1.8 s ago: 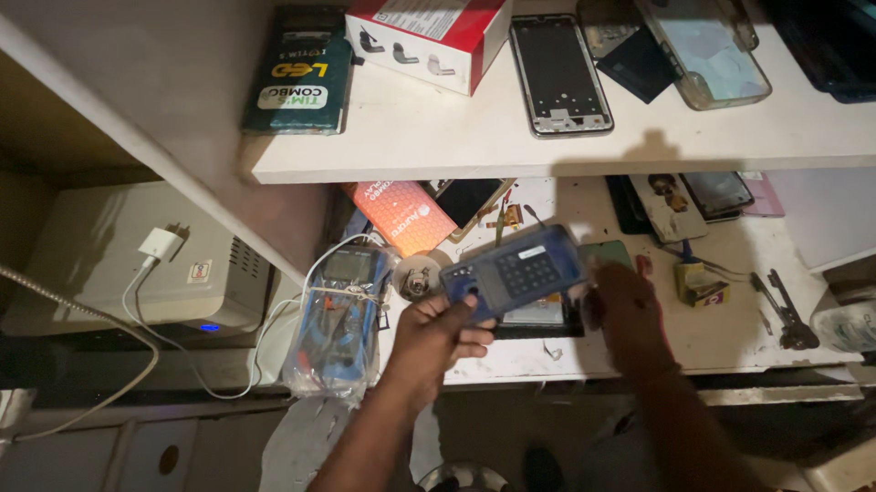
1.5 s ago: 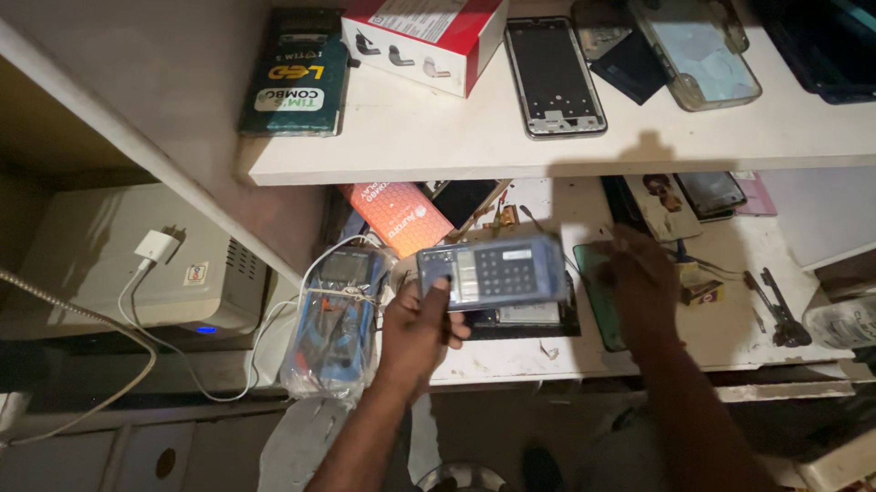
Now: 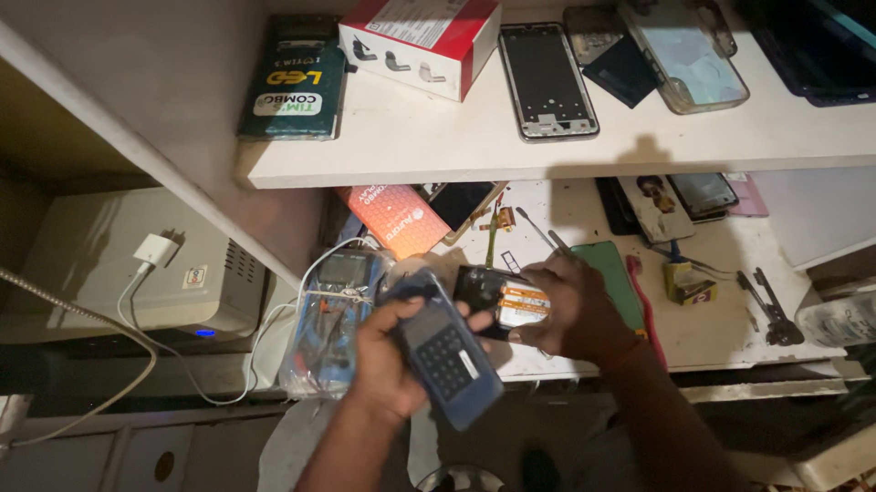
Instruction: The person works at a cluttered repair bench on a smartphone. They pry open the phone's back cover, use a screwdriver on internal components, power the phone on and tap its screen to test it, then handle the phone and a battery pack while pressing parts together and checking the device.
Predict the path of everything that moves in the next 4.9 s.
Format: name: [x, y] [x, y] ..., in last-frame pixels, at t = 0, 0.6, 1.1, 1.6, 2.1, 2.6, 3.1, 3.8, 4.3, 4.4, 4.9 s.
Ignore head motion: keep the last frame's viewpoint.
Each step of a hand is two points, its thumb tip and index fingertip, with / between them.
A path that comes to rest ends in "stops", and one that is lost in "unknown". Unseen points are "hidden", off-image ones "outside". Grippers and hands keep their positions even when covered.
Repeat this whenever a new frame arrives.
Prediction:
blue phone back cover: [442, 348] [473, 370] [487, 371] [479, 357] [477, 352] [495, 336] [482, 327] [486, 325] stops
smartphone with exposed battery: [509, 301] [507, 296] [521, 279] [558, 275] [532, 285] [506, 311] [525, 320] [543, 317] [545, 311] [558, 298] [529, 304]
left hand: [411, 304]/[448, 301] [441, 316]/[475, 321] [457, 318]/[481, 321] [418, 284]/[479, 300] [388, 284]/[478, 293] [419, 274]/[483, 283] [419, 267]/[480, 278] [446, 267]/[499, 266] [455, 267]/[495, 265] [449, 270]/[480, 268] [458, 270]/[500, 262]
right hand: [514, 339]/[527, 275] [514, 331]/[529, 285] [529, 320]/[541, 285] [576, 270]/[542, 272] [546, 282]/[535, 269] [549, 354]/[541, 308] [552, 298]/[530, 296] [537, 316]/[518, 292] [542, 313]/[538, 289] [554, 303]/[553, 281] [519, 314]/[524, 287]

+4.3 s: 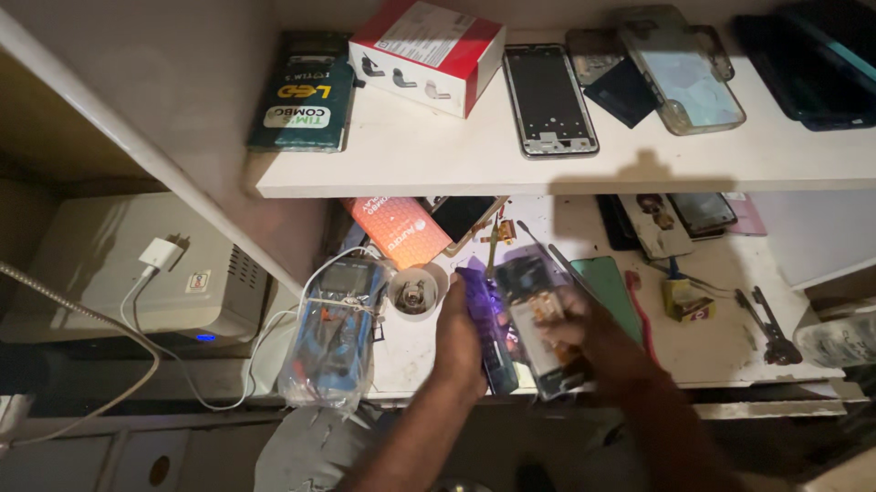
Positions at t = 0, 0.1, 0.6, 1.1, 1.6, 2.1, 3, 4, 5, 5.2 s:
smartphone with exposed battery: [542, 325] [556, 313] [522, 320] [516, 307] [505, 320] [495, 325] [478, 303] [484, 325] [509, 334] [517, 323]
left hand: [455, 279]/[495, 278] [449, 281]/[480, 280] [458, 282]/[500, 274] [471, 279]/[502, 277] [485, 284]/[496, 273] [463, 289]/[502, 272] [460, 281]/[470, 261] [441, 268]/[474, 273] [460, 282]/[484, 293] [381, 365]/[382, 350]
right hand: [541, 326]/[538, 302] [553, 317]/[553, 295] [518, 327]/[523, 300] [515, 329]/[519, 290] [501, 321]/[499, 276] [495, 333]/[495, 285] [522, 317]/[511, 319] [526, 321]/[513, 331] [526, 291]/[495, 299] [531, 284]/[504, 283]

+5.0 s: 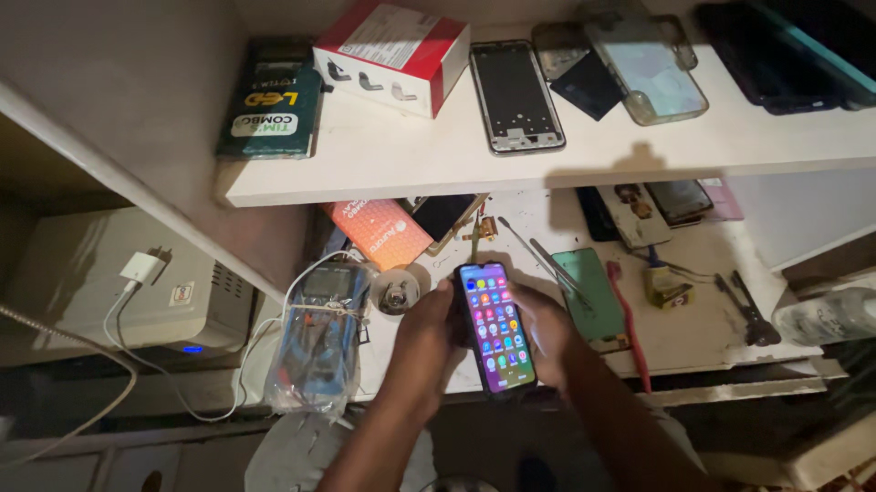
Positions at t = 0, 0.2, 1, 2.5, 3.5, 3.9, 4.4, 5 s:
smartphone with exposed battery: [497, 329] [505, 317] [507, 316] [499, 319] [484, 327] [479, 321] stops
left hand: [445, 281]/[470, 289] [367, 367]/[368, 352] outside [277, 433]/[252, 389] [442, 289]/[501, 292] [438, 287]/[496, 289] [432, 285]/[492, 290] [448, 285]/[491, 282]
right hand: [513, 286]/[483, 295] [517, 278]/[490, 279] [516, 278]/[492, 273] [514, 281]/[486, 284] [514, 283]/[499, 297] [517, 306]/[506, 297] [515, 318]/[504, 304] [473, 336]/[497, 281]

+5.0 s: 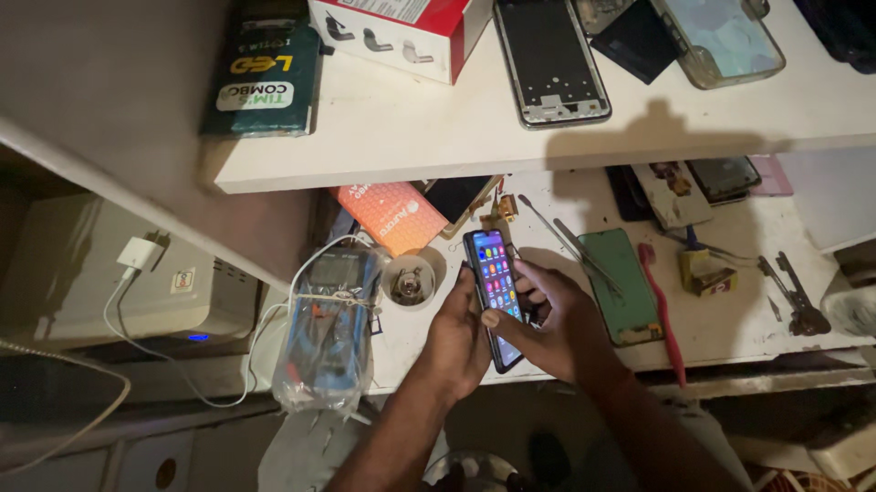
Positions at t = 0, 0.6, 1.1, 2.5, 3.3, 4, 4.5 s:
blue phone back cover: [475, 294] [504, 305] [506, 305] [494, 295] [497, 297] [508, 300] [508, 298]
smartphone with exposed battery: [498, 299] [511, 305] [516, 302] [549, 292] [537, 298] [530, 299] [524, 296]
left hand: [464, 269]/[510, 265] [505, 284]/[510, 255] [507, 282]/[504, 254] [480, 267]/[510, 277] [494, 275]/[520, 283] [510, 282]/[521, 264] [510, 285]/[515, 269]
right hand: [491, 322]/[516, 263] [512, 314]/[507, 278] [521, 308]/[515, 286] [564, 260]/[531, 283] [541, 280]/[521, 295] [531, 284]/[517, 288] [529, 275]/[509, 302]

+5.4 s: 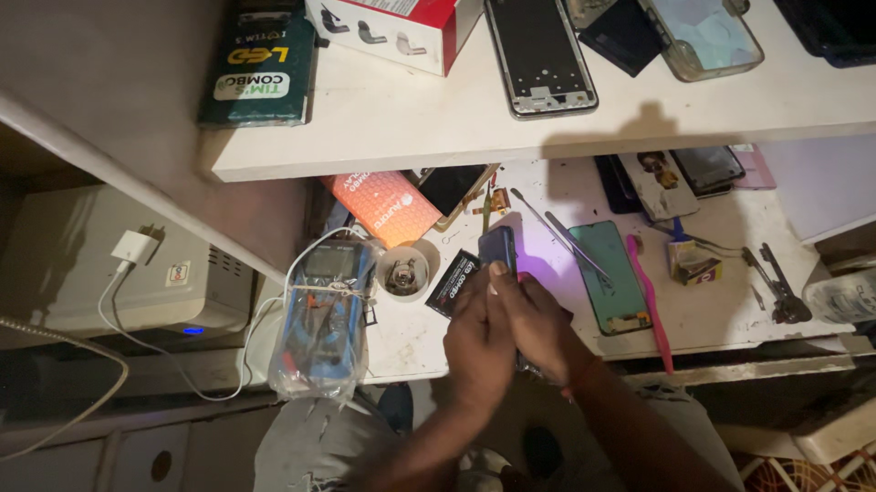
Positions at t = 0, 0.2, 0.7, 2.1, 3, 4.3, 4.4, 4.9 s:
blue phone back cover: [500, 267] [498, 262] [534, 279] [551, 303] [562, 315] [518, 296] stops
smartphone with exposed battery: [511, 267] [511, 262] [537, 282] [552, 305] [564, 317] [524, 301] stops
left hand: [493, 293]/[498, 274] [494, 292]/[493, 271] [505, 293]/[516, 272] [514, 294]/[534, 331] [525, 298]/[535, 342] [491, 283]/[498, 308] stops
right hand: [502, 265]/[493, 304] [505, 266]/[486, 294] [551, 252]/[531, 255] [582, 234]/[578, 259] [557, 242]/[563, 251] [581, 261]/[570, 246] [584, 265]/[578, 250] [582, 261]/[575, 244]

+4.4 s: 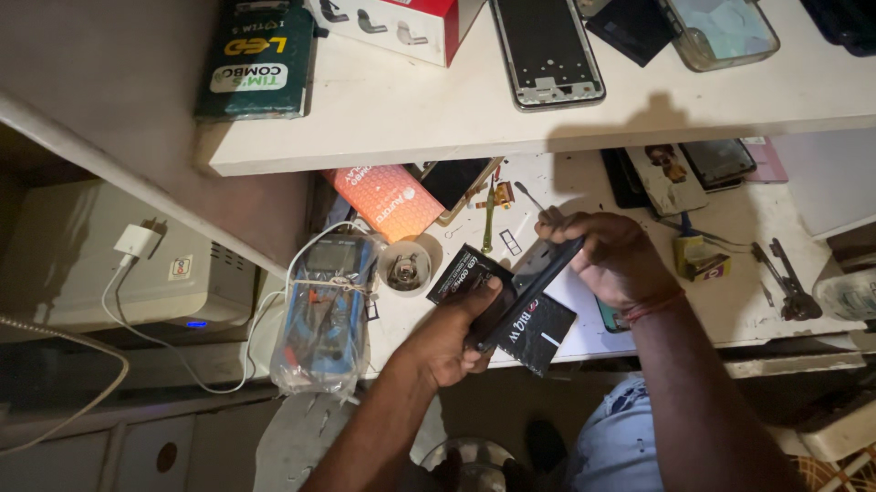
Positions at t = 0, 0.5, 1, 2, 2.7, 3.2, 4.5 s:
blue phone back cover: [523, 291] [524, 289] [521, 281] [522, 276] [524, 290] [505, 269] [501, 273]
smartphone with exposed battery: [528, 297] [528, 293] [524, 284] [522, 278] [525, 293] [504, 273] [497, 278]
left hand: [496, 281]/[501, 305] [496, 280]/[504, 309] [494, 278]/[498, 311] [492, 268]/[509, 278] [486, 263]/[504, 271] [469, 254]/[489, 262] [430, 252]/[493, 231]
right hand: [589, 260]/[583, 245] [587, 256]/[580, 238] [582, 235]/[562, 219] [543, 255]/[531, 226] [530, 247]/[521, 218] [505, 317]/[524, 232] [508, 319]/[522, 237]

